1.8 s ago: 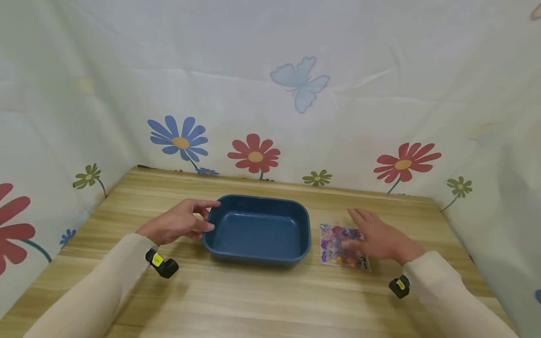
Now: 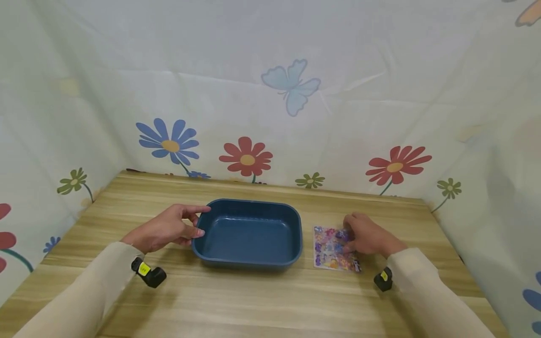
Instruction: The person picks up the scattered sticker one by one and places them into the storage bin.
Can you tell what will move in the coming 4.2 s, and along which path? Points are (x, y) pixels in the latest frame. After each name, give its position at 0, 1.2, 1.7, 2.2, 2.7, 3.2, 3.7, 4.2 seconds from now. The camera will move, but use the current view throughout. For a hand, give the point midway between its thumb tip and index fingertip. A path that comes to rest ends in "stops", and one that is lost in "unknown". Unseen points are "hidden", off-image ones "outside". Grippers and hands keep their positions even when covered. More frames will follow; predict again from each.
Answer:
clear sticker sheet with colorful cartoon border: (336, 249) (338, 248) (340, 245) (341, 241) (342, 236) (341, 232) (332, 230) (324, 230)
right hand: (336, 238) (342, 224) (346, 221) (349, 216) (349, 213) (346, 210) (337, 208) (331, 207)

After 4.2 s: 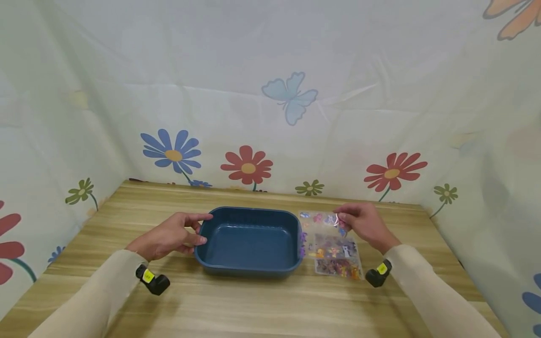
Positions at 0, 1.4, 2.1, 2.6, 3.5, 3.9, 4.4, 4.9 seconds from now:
clear sticker sheet with colorful cartoon border: (324, 235) (297, 235) (282, 234) (272, 235) (257, 241) (255, 244) (255, 246) (257, 248)
right hand: (331, 212) (307, 211) (294, 211) (282, 211) (267, 215) (266, 219) (266, 221) (267, 225)

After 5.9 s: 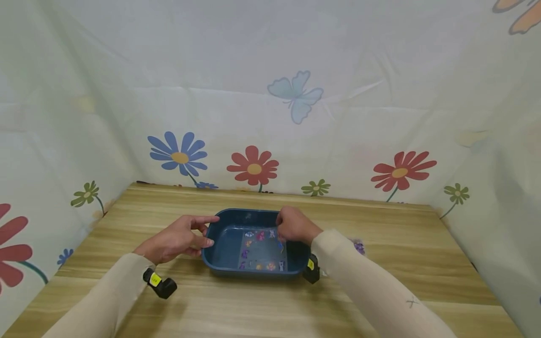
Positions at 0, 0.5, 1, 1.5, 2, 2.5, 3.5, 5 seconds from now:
right hand: (274, 228) (277, 232) (281, 226) (279, 219) (285, 217) (294, 217) (319, 223) (348, 240)

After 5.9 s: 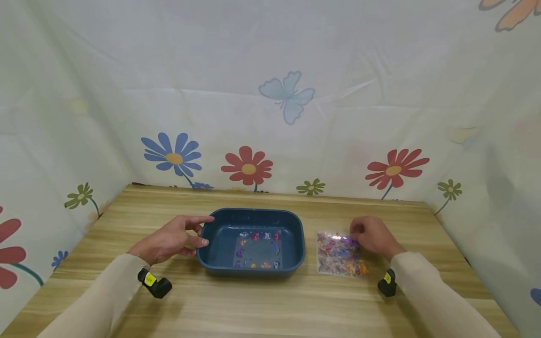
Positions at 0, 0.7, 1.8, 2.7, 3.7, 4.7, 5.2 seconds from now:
clear sticker sheet with purple, pink and orange cartoons: (341, 253) (343, 253) (345, 247) (343, 239) (328, 233) (303, 234) (290, 235)
right hand: (343, 233) (346, 228) (349, 221) (346, 213) (331, 207) (310, 208) (299, 209)

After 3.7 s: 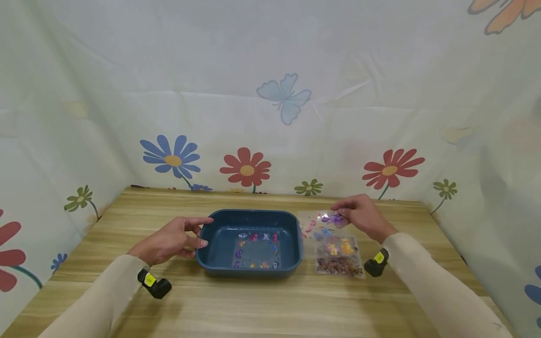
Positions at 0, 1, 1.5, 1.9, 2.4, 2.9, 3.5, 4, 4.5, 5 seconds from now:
clear sticker sheet with purple, pink and orange cartoons: (325, 234) (300, 235) (287, 236) (277, 236) (268, 240) (263, 244) (258, 247) stops
right hand: (329, 208) (308, 209) (297, 211) (286, 211) (278, 213) (273, 217) (268, 220) stops

